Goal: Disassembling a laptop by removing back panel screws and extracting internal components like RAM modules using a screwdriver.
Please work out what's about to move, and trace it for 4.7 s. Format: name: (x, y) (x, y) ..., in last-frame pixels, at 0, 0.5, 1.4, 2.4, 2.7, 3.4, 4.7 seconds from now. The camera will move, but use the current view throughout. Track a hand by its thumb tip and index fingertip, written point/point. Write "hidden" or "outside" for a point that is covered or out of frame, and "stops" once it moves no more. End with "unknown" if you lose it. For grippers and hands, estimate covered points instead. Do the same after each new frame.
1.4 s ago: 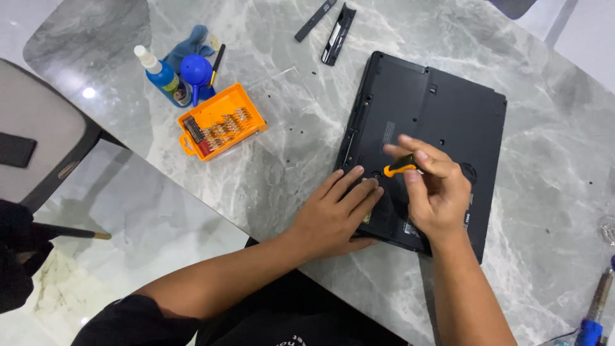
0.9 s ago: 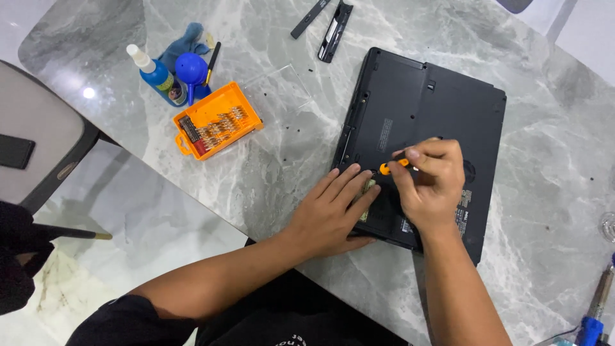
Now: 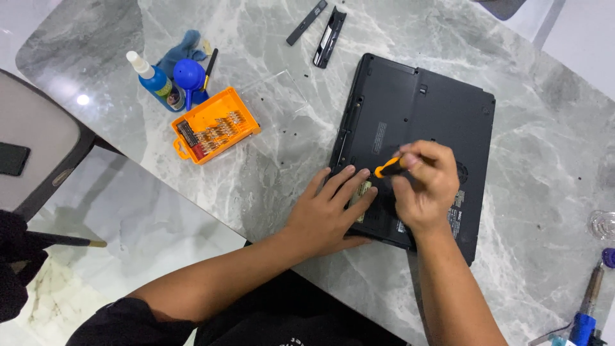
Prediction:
black laptop: (414, 158) (414, 158) (414, 158) (414, 158) (414, 158) (423, 176) (453, 170)
orange and black screwdriver: (390, 168) (387, 165) (392, 170) (391, 171) (397, 182) (518, 181) (505, 88)
left hand: (369, 238)/(375, 191) (367, 236)/(374, 191) (368, 237)/(373, 192) (368, 237)/(378, 191) (367, 241)/(376, 195) (370, 275)/(357, 211) (350, 197)/(352, 176)
right hand: (392, 167)/(403, 161) (387, 164)/(400, 161) (385, 166)/(400, 157) (389, 167)/(393, 156) (380, 174)/(392, 161) (506, 177)/(506, 178) (492, 96)/(505, 81)

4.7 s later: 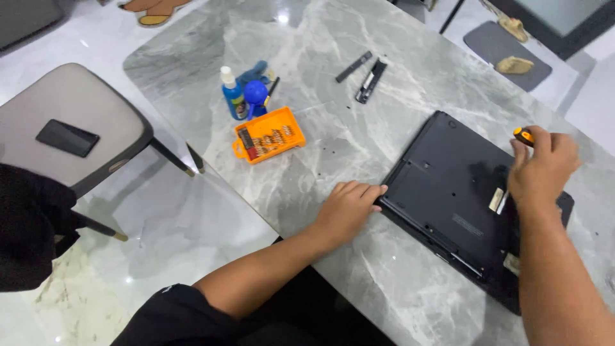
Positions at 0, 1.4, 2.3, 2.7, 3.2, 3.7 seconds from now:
orange and black screwdriver: (525, 136) (354, 186) (351, 152) (354, 150) (456, 189) (592, 340)
long black plastic hinge cover: (371, 81) (337, 163) (319, 208) (320, 209) (335, 219) (448, 255)
left hand: (380, 210)/(383, 191) (327, 171)/(326, 152) (309, 205)/(304, 191) (306, 206)/(305, 191) (324, 216)/(327, 201) (439, 257)/(449, 240)
right hand: (513, 143)/(525, 130) (339, 186)/(344, 190) (339, 153)/(343, 143) (340, 151)/(345, 143) (441, 181)/(449, 179) (573, 320)/(583, 322)

